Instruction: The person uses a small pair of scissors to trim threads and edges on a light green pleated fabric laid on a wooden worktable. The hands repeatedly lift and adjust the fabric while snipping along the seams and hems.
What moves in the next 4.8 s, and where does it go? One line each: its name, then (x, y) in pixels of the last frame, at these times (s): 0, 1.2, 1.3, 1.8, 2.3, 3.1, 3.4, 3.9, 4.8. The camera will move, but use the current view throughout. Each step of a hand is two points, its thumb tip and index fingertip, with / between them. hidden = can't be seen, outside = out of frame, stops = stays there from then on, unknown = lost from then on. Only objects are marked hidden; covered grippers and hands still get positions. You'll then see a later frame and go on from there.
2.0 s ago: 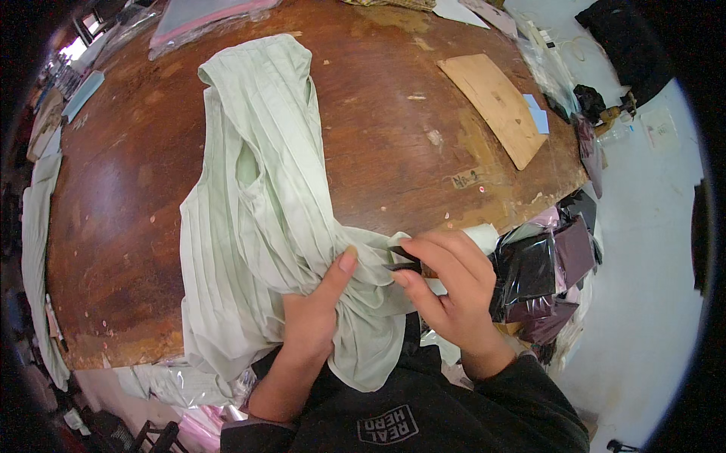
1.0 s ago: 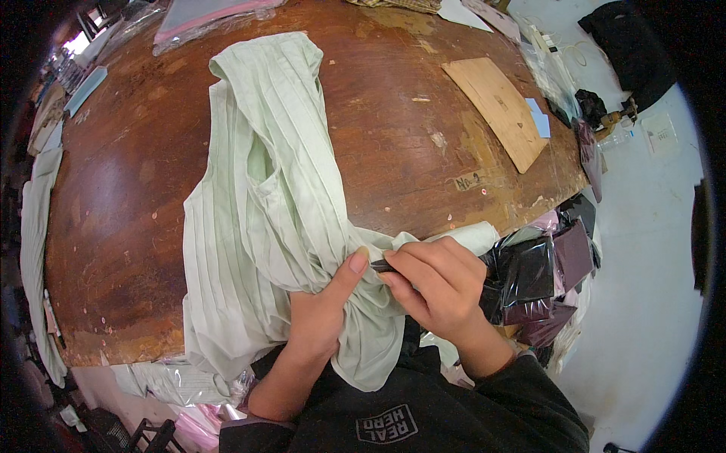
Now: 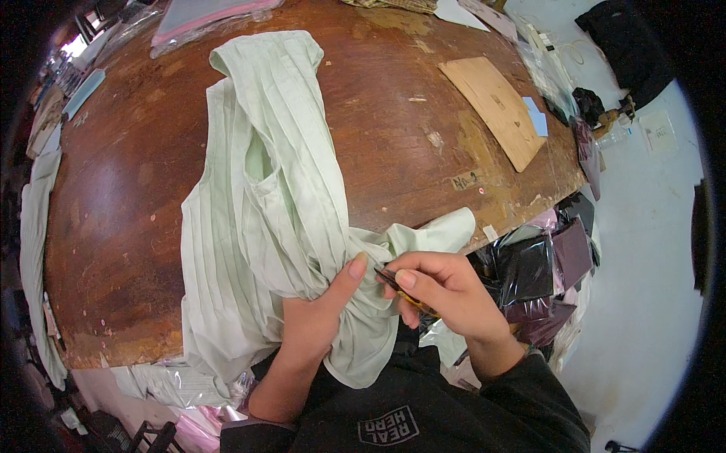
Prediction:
small yellow-handled thread snips: (408, 296) (390, 278) (390, 278) (389, 284) (391, 313) (414, 258) (400, 272) (387, 270) (379, 269)
left hand: (358, 260)/(338, 234) (369, 268)/(357, 248) (368, 270)/(359, 250) (365, 266)/(350, 242) (348, 260)/(335, 237) (351, 260)/(327, 232) (352, 263)/(327, 234) (354, 255)/(330, 228) (356, 256)/(334, 228)
right hand: (401, 275)/(385, 284) (398, 276)/(395, 286) (398, 276)/(395, 288) (396, 285)/(389, 287) (380, 318)/(381, 291) (398, 280)/(410, 249) (390, 284)/(398, 256) (385, 279)/(392, 257) (386, 276)/(390, 258)

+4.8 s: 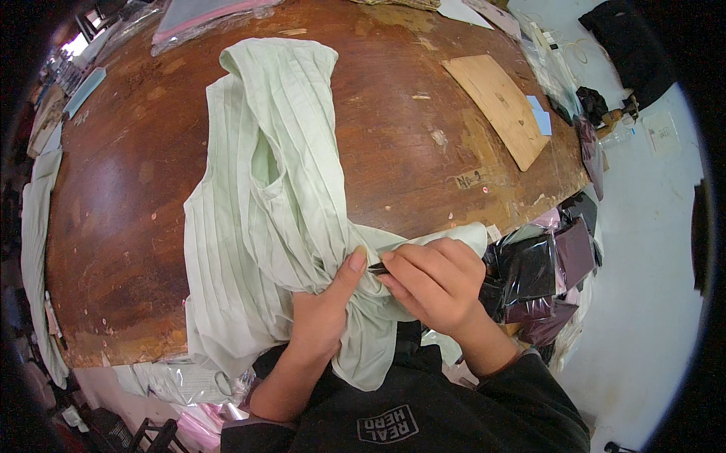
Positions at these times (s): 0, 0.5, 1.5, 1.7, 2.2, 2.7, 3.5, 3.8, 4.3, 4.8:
small yellow-handled thread snips: (382, 268) (385, 266) (413, 298) (413, 298) (408, 296) (411, 303) (382, 333) (417, 257) (402, 274) (398, 274)
left hand: (359, 255)/(337, 227) (362, 254)/(339, 228) (361, 255)/(338, 229) (363, 254)/(340, 228) (361, 255)/(340, 231) (361, 256)/(340, 232) (357, 257)/(332, 229) (359, 265)/(326, 232) (362, 266)/(333, 231) (364, 270)/(329, 229)
right hand: (389, 275)/(394, 257) (392, 271)/(399, 257) (402, 278)/(386, 280) (402, 276)/(387, 281) (396, 274)/(385, 281) (402, 283)/(390, 278) (370, 346)/(368, 316) (407, 279)/(413, 248) (397, 283)/(402, 263) (396, 281)/(400, 264)

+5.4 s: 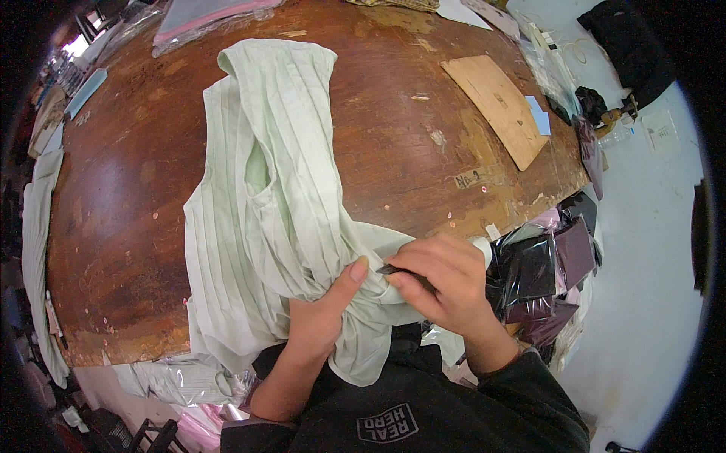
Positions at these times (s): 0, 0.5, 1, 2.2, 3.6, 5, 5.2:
light green pleated top: (282, 216) (283, 215) (284, 213) (287, 211) (287, 212) (307, 179) (299, 206)
small yellow-handled thread snips: (406, 274) (420, 303) (421, 305) (419, 302) (401, 285) (390, 288) (395, 297)
left hand: (363, 263)/(333, 229) (363, 264)/(341, 237) (366, 267)/(344, 241) (370, 272)/(350, 247) (371, 269)/(353, 250) (265, 208)/(283, 187) (226, 265)/(246, 235)
right hand: (395, 278)/(403, 258) (414, 288)/(397, 288) (409, 287)/(395, 293) (404, 279)/(400, 297) (411, 285)/(400, 284) (383, 269)/(379, 258) (379, 280)/(379, 271)

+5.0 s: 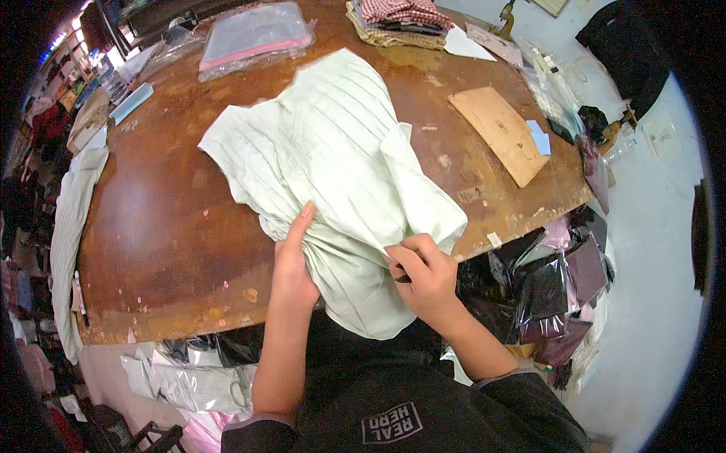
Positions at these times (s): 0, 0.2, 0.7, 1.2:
light green pleated top: (338, 187) (331, 207) (323, 201) (333, 178)
small yellow-handled thread snips: (403, 276) (407, 284) (383, 312) (419, 297)
left hand: (304, 207)/(317, 195) (268, 248)/(285, 231) (317, 234)/(301, 249) (321, 216)/(319, 246)
right hand: (397, 262)/(394, 249) (394, 271)/(393, 260) (373, 303)/(371, 289) (380, 282)/(384, 244)

